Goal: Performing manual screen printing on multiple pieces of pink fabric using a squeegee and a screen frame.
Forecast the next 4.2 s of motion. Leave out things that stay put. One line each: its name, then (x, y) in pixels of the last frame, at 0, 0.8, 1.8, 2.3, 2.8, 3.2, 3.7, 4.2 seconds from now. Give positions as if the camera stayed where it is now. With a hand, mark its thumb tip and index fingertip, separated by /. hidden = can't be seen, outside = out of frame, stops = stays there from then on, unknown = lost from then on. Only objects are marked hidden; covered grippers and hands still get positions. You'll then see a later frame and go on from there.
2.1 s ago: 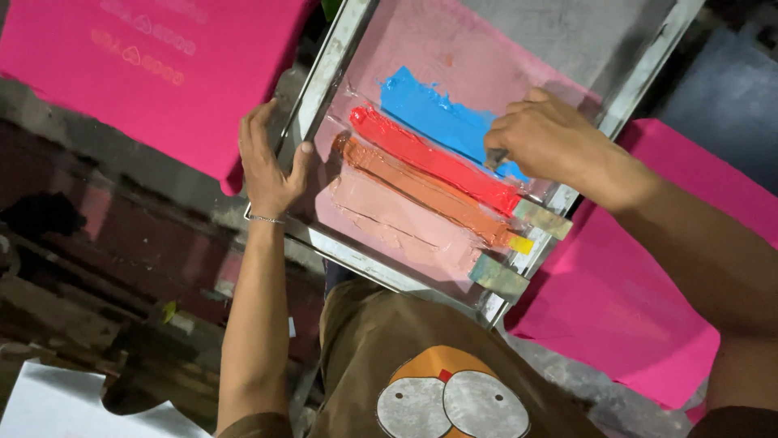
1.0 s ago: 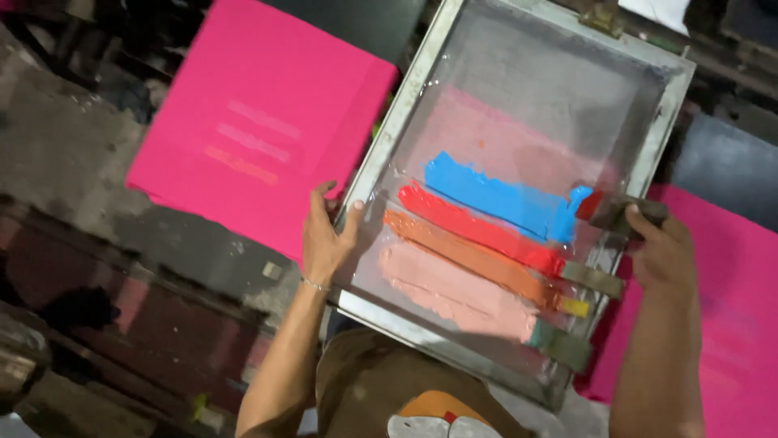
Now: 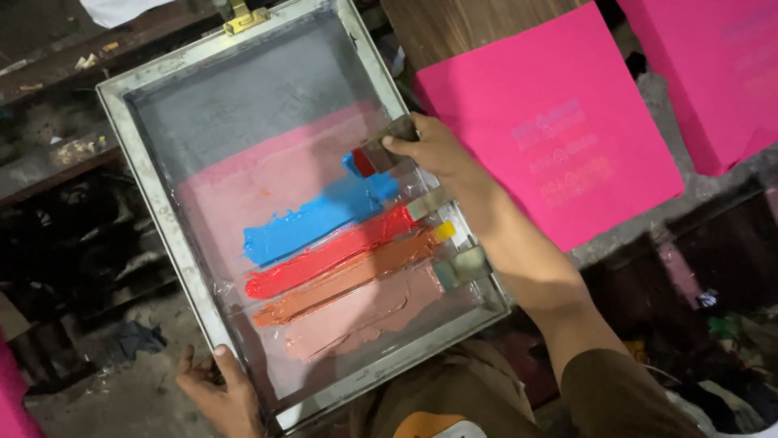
metal screen printing frame: (304, 207) (305, 196) (240, 220) (256, 212) (265, 212) (256, 213) (266, 214) (272, 210)
wide squeegee with red blade: (384, 146) (380, 145) (218, 286) (272, 263) (353, 221) (238, 274) (287, 253) (343, 216)
left hand: (218, 351)/(188, 350) (216, 333)/(200, 337) (172, 321)/(159, 307) (167, 323)/(154, 309) (163, 330)/(151, 308) (160, 333)/(145, 311) (160, 335)/(139, 309) (165, 333)/(145, 308)
right hand: (383, 143)/(391, 135) (381, 146)/(380, 137) (226, 263)/(231, 278) (282, 232)/(288, 248) (368, 194)/(355, 221) (258, 241)/(258, 269) (303, 226)/(305, 243) (365, 197)/(361, 221)

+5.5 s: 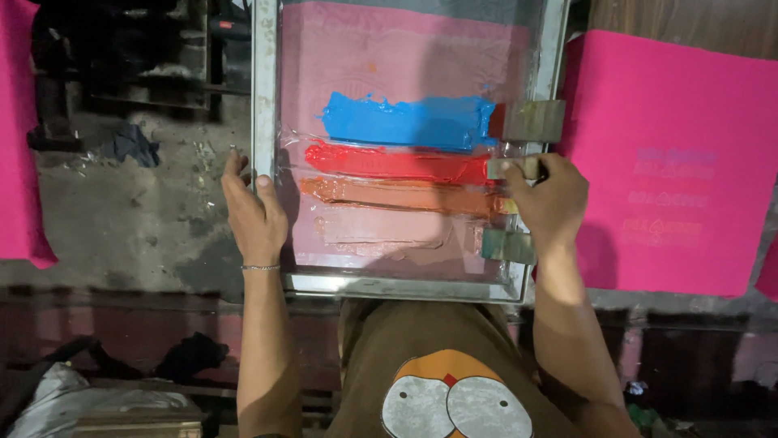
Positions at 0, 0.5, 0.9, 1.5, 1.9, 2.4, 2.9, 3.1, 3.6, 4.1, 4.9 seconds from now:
metal screen printing frame: (407, 103) (391, 92) (373, 102) (397, 102) (400, 93) (399, 95) (404, 101) (407, 97) (411, 96) (407, 95) (390, 115)
narrow pale wooden squeegee: (513, 168) (394, 162) (342, 171) (442, 172) (393, 175) (383, 169) (458, 171) (471, 160) (525, 173) stops
small yellow squeegee: (509, 206) (509, 206) (509, 206) (509, 206) (509, 206) (509, 206) (509, 206) (509, 206) (509, 206) (515, 203) (340, 202)
right hand: (509, 172)/(526, 169) (389, 173)/(387, 157) (355, 162)/(343, 172) (473, 153)/(451, 169) (400, 158)/(388, 177) (409, 142)/(391, 166) (488, 154)/(464, 171) (485, 156)/(467, 159) (517, 175)/(544, 161) (509, 210)/(529, 211) (349, 191)/(341, 202)

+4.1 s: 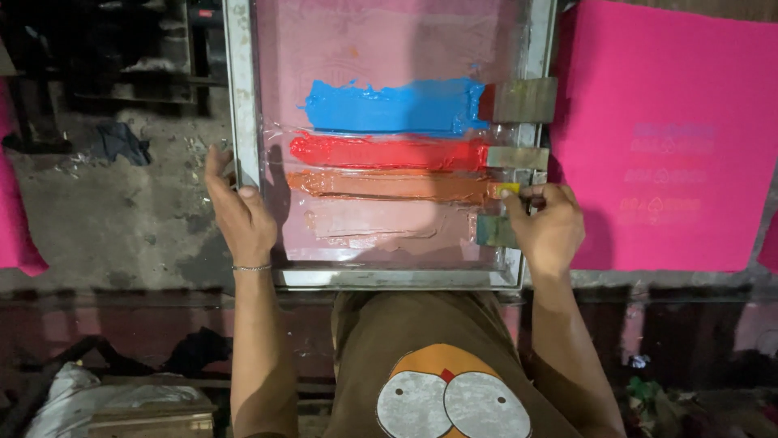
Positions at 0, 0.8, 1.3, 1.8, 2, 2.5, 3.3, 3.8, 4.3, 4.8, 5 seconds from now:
metal screen printing frame: (391, 83) (373, 106) (362, 109) (372, 112) (370, 107) (362, 110) (385, 106) (381, 108) (376, 115) (372, 116) (368, 118)
small yellow squeegee: (509, 190) (330, 196) (354, 204) (440, 193) (437, 196) (345, 186) (456, 190) (331, 185) (427, 197) (354, 203) (339, 196)
left hand: (242, 186)/(212, 147) (240, 189)/(207, 156) (244, 194)/(210, 156) (243, 196)/(223, 168) (245, 195)/(211, 161) (244, 195)/(206, 159) (248, 194)/(209, 156) (249, 192)/(209, 157) (247, 195)/(211, 161) (246, 196)/(207, 160) (245, 196)/(204, 161)
right hand: (503, 197)/(525, 197) (336, 187)/(329, 199) (357, 186)/(364, 202) (459, 186)/(459, 196) (441, 197)/(438, 192) (356, 176)/(357, 185) (463, 174)/(459, 187) (345, 169)/(337, 191) (441, 191)/(442, 200) (351, 186)/(352, 201) (342, 174)/(337, 195)

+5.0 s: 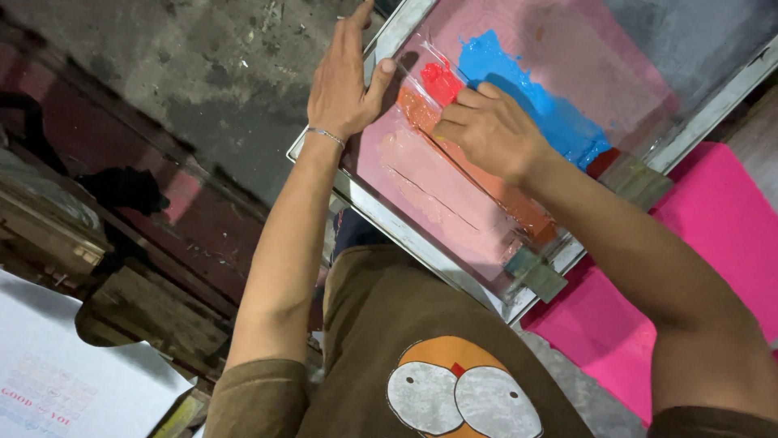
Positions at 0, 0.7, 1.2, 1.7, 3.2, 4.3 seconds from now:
metal screen printing frame: (550, 83) (564, 92) (575, 73) (562, 74) (549, 75) (544, 97)
small yellow squeegee: (438, 135) (527, 201) (545, 242) stops
squeegee with green blade: (535, 275) (535, 275) (535, 275) (535, 267) (495, 241) (509, 242)
left hand: (390, 61)/(368, 2) (395, 57)/outside (382, 43)/outside (379, 33)/outside (386, 38)/(359, 6) (383, 36)/(369, 2)
right hand: (457, 118)/(437, 133) (542, 202)/(541, 201) (555, 244)/(574, 243) (531, 270)/(555, 279) (530, 241)/(494, 234) (540, 244)/(505, 242)

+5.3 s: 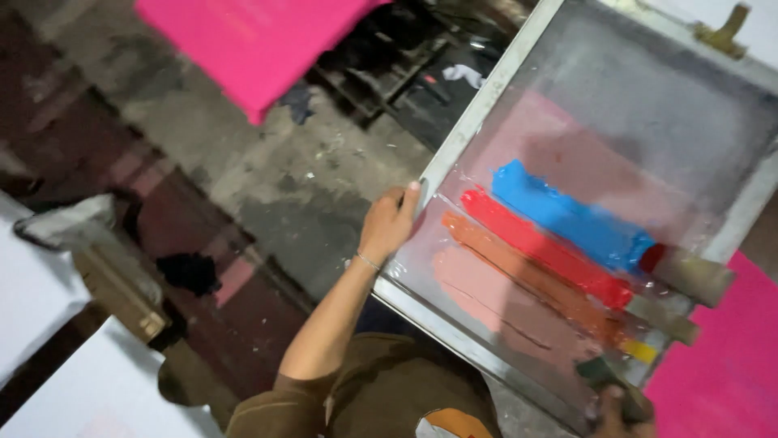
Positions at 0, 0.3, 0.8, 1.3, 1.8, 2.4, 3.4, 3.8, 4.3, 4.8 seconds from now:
metal screen printing frame: (583, 201) (466, 152) (539, 194) (571, 217) (562, 219) (562, 200) (590, 230) (582, 220) (569, 206) (559, 202)
squeegee with green blade: (611, 386) (556, 301) (543, 348) (609, 385) (563, 380) (551, 358) (558, 358) (550, 359) (545, 357) (555, 360)
left hand: (414, 184)/(414, 203) (304, 186)/(322, 205) (394, 155)/(384, 181) (414, 191)/(409, 213) (425, 181)/(407, 204) (427, 180)/(415, 183) (455, 191)/(446, 194) (434, 175)/(429, 183) (418, 167)/(424, 178) (422, 173)/(411, 174)
right hand: (614, 387)/(617, 385) (557, 301)/(563, 293) (543, 348)/(544, 348) (613, 388)/(614, 380) (565, 383)/(568, 382) (551, 359)/(559, 359) (554, 354)/(558, 355) (547, 358)/(553, 356) (540, 357)/(557, 359) (560, 362)/(560, 360)

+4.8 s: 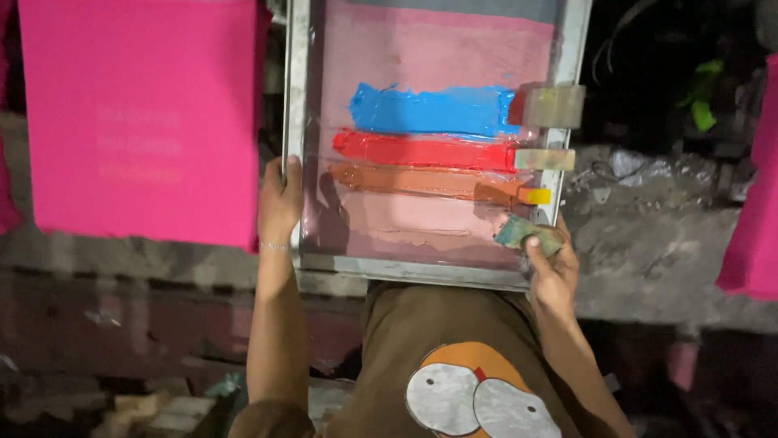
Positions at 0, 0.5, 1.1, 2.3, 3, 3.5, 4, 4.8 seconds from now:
metal screen printing frame: (435, 85) (431, 94) (415, 110) (408, 102) (422, 102) (431, 93) (420, 88) (413, 90)
small yellow squeegee: (536, 196) (536, 196) (536, 196) (536, 196) (536, 196) (536, 196) (536, 196) (435, 167)
squeegee with green blade: (529, 235) (433, 227) (359, 225) (380, 231) (463, 224) (520, 232) stops
left hand: (291, 156)/(288, 160) (284, 160)/(276, 160) (282, 156)/(271, 157) (279, 153)/(278, 169) (280, 164)/(284, 171) (280, 158)/(266, 153) (278, 149)/(267, 150) (274, 154)/(262, 153)
right hand: (533, 235)/(533, 231) (435, 233)/(432, 221) (365, 219)/(357, 224) (390, 225)/(368, 236) (490, 211)/(454, 222) (519, 234)/(528, 224) (541, 209)/(570, 206) (432, 170)/(435, 167)

